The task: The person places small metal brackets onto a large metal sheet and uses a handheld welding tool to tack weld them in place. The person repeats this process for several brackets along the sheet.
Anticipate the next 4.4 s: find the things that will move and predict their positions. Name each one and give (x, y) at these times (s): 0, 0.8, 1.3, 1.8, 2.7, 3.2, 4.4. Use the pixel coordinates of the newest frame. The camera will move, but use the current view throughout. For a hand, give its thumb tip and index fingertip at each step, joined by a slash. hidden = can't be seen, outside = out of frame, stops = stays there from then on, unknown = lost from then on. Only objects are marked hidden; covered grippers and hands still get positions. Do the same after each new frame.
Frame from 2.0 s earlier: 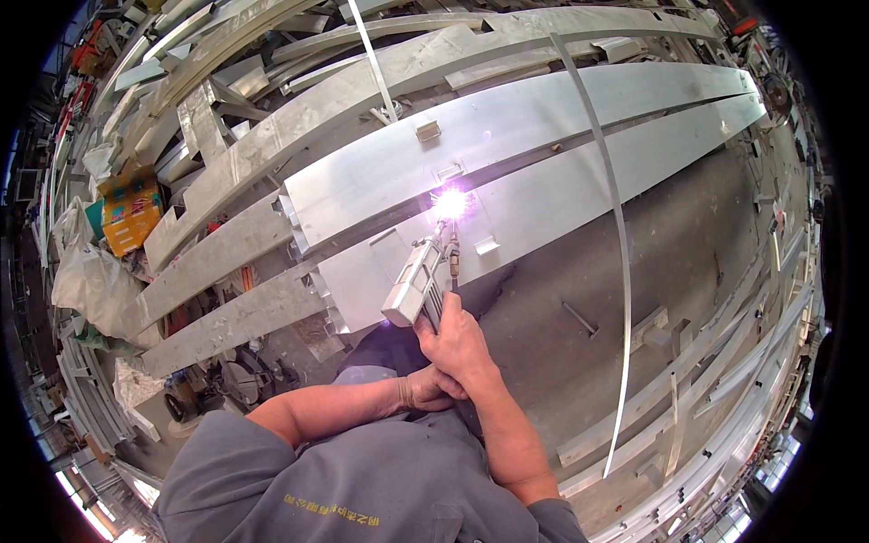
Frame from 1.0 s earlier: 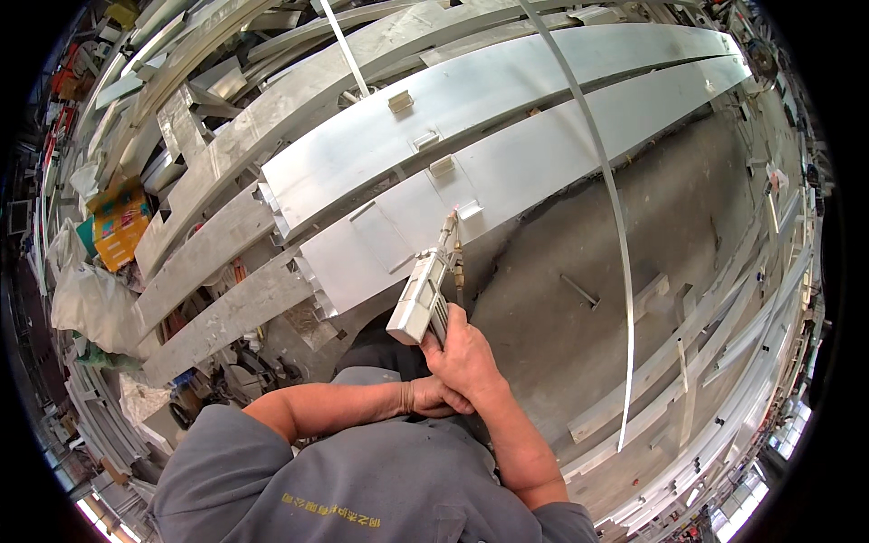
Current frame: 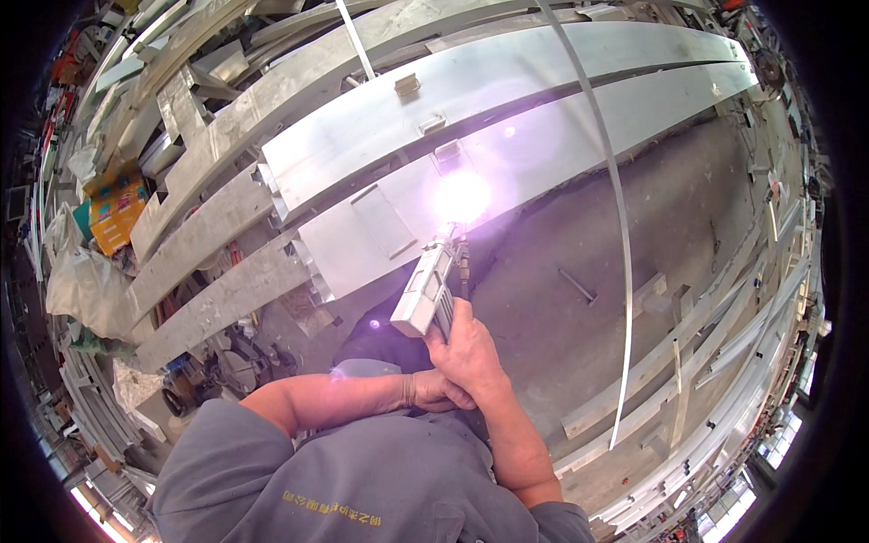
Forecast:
handheld welding gun with cable: (426, 285) (424, 286) (426, 284) (427, 286) (568, 196) (545, 169) (548, 160)
left hand: (465, 406)/(484, 391) (467, 407)/(483, 392) (467, 404)/(486, 389) (471, 404)/(492, 387) (575, 337)/(570, 329) (600, 281)/(590, 292) (611, 262)/(602, 279)
right hand: (426, 326)/(455, 307) (426, 326)/(451, 298) (429, 325)/(454, 307) (429, 325)/(458, 312) (581, 231)/(548, 220) (567, 184)/(539, 198) (571, 171)/(544, 196)

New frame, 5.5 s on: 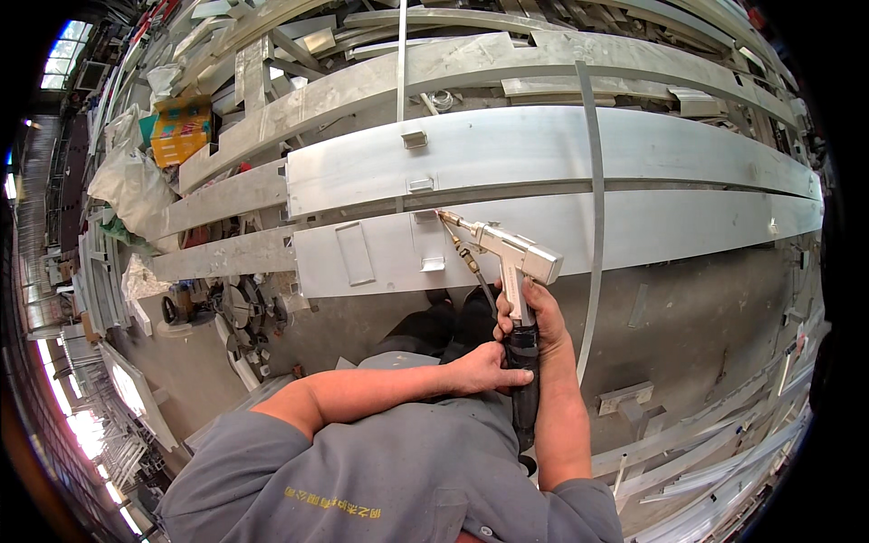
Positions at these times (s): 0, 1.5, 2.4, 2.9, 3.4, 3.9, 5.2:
handheld welding gun with cable: (516, 254) (521, 315) (523, 312) (524, 314) (524, 314) (526, 313) (549, 290)
left hand: (529, 377)/(521, 382) (517, 410)/(513, 424) (522, 406)/(517, 424) (524, 406)/(520, 424) (522, 408)/(515, 424) (524, 407)/(516, 426) (346, 394)/(361, 365)
right hand: (529, 276)/(499, 284) (521, 338)/(503, 340) (524, 332)/(506, 339) (525, 332)/(506, 341) (525, 333)/(504, 337) (525, 331)/(507, 341) (523, 285)/(532, 272)

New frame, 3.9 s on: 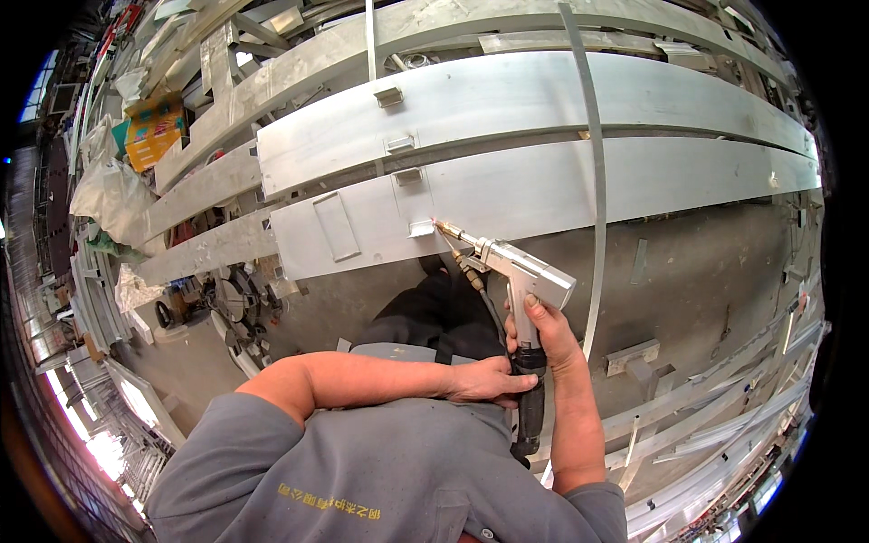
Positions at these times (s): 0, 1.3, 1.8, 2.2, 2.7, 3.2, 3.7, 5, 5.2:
handheld welding gun with cable: (528, 274) (559, 242) (481, 261) (421, 279) (413, 273) (416, 273) (412, 276) (409, 302) (365, 247)
left hand: (534, 378)/(528, 398) (340, 382)/(353, 348) (267, 321)/(276, 295) (245, 356)/(247, 332) (252, 358)/(249, 334) (254, 358)/(259, 331) (253, 362)/(255, 337) (249, 351)/(237, 321) (244, 318)/(238, 295)
right hand: (529, 295)/(510, 307) (526, 240)/(534, 224) (451, 236)/(453, 230) (375, 274)/(385, 262) (367, 270)/(377, 262) (366, 269)/(374, 265) (366, 271)/(372, 266) (340, 305)/(356, 284) (297, 270)/(332, 240)

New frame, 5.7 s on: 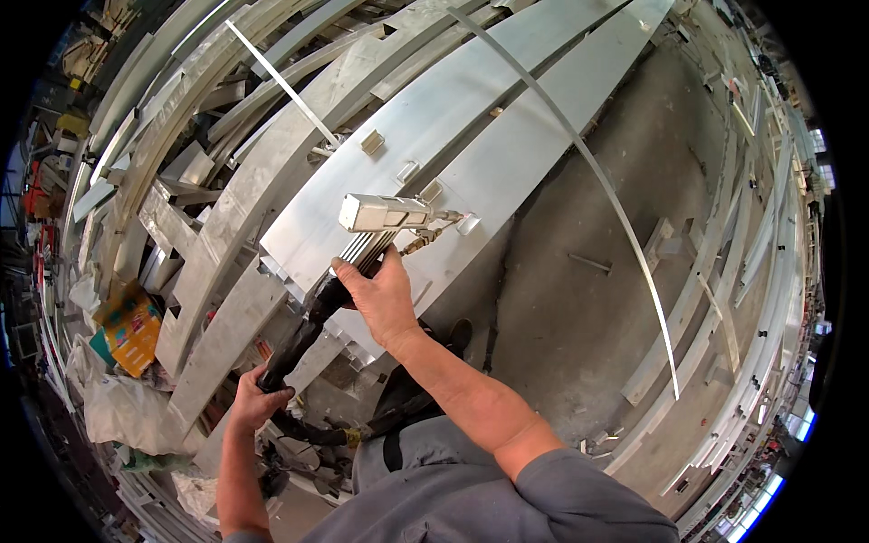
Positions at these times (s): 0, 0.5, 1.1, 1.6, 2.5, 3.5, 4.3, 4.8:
handheld welding gun with cable: (387, 216) (389, 209) (391, 210) (386, 213) (382, 238) (752, 269) (746, 383) (691, 381)
rectangular metal frame jig: (393, 278) (393, 278) (393, 278) (393, 278) hidden (623, 236) (775, 293) (736, 339)
long thin metal strip: (604, 183) (604, 183) (604, 183) (604, 183) (604, 183) (604, 183) (639, 221) hidden
left hand: (293, 393)/(281, 384) (297, 385)/(287, 374) (300, 385)/(295, 372) (292, 387)/(287, 372) (294, 410)/(289, 391) (569, 289)/(575, 279) (606, 142)/(608, 154) unknown
right hand: (339, 261)/(358, 249) (342, 253)/(361, 248) (344, 252)/(359, 251) (340, 254)/(357, 252) (331, 291)/(352, 266) (724, 283)/(720, 259) (728, 346)/(730, 356) (691, 345)/(686, 358)

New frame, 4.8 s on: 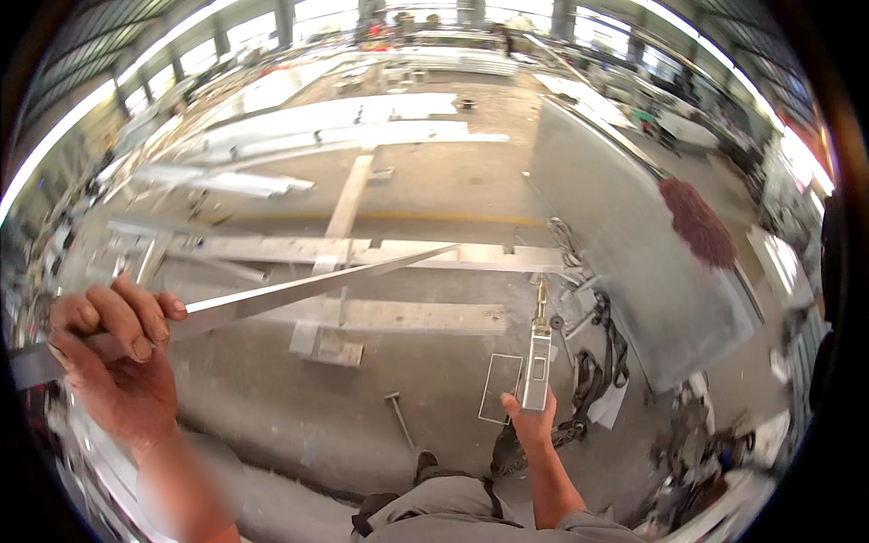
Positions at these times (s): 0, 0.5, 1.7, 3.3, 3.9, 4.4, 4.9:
handheld welding gun with cable: (538, 364) (512, 507) (218, 523) (112, 217) (102, 373) (112, 497) (150, 534)
rectangular metal frame jig: (501, 388) (515, 483) (265, 529) (198, 445) (192, 467) outside outside
long thin metal strip: (258, 300) (681, 18) outside stops
left hand: (64, 361)/(108, 327) (677, 156)/(694, 153) (277, 521)/(274, 517) (207, 454)/(218, 458) (205, 477)/(213, 476) (224, 542)/outside outside
right hand: (507, 396)/(522, 390) (484, 479)/(502, 488) (267, 520)/(257, 524) (123, 226)/(126, 230) (121, 378)/(118, 376) (127, 495)/(120, 491) (161, 527)/(150, 526)

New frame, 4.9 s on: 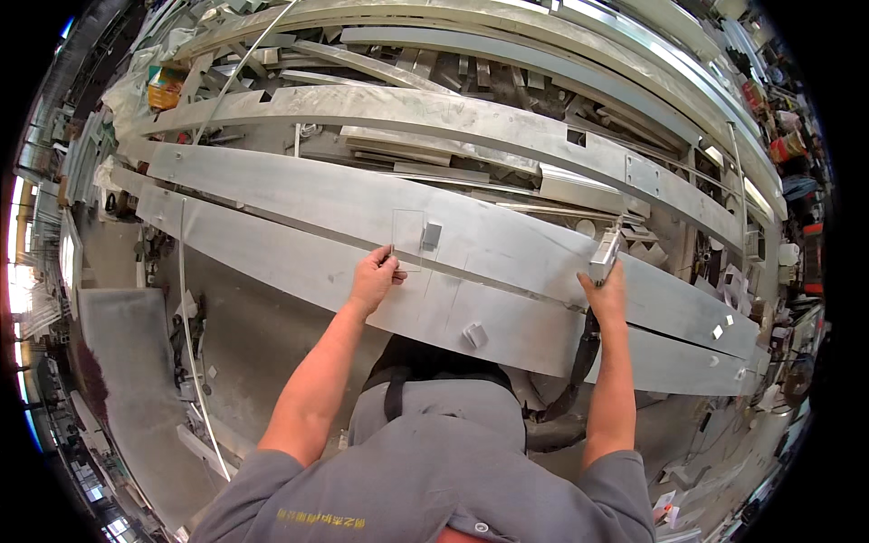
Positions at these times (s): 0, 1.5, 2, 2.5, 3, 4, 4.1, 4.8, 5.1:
rectangular metal frame jig: (406, 240) (460, 237) stops
small metal angle bracket: (429, 240) (560, 263) (507, 259) (505, 292) (449, 263) stops
small metal angle bracket: (433, 232) (566, 261) (555, 262) stops
left hand: (395, 258)/(393, 247) (441, 274)/(463, 223) (435, 270)/(458, 225) (435, 261)/(455, 220) (439, 265)/(453, 225) (438, 266)/(451, 226) (439, 266)/(451, 226) (439, 273)/(447, 253) (440, 269)/(446, 256)
right hand: (582, 278)/(611, 265) (544, 254)/(564, 262) (509, 273)/(513, 263) (505, 303)/(509, 296) (456, 274)/(457, 268) (455, 280)/(461, 267) (455, 279)/(459, 270) (452, 281)/(456, 270) (476, 288)/(487, 271)

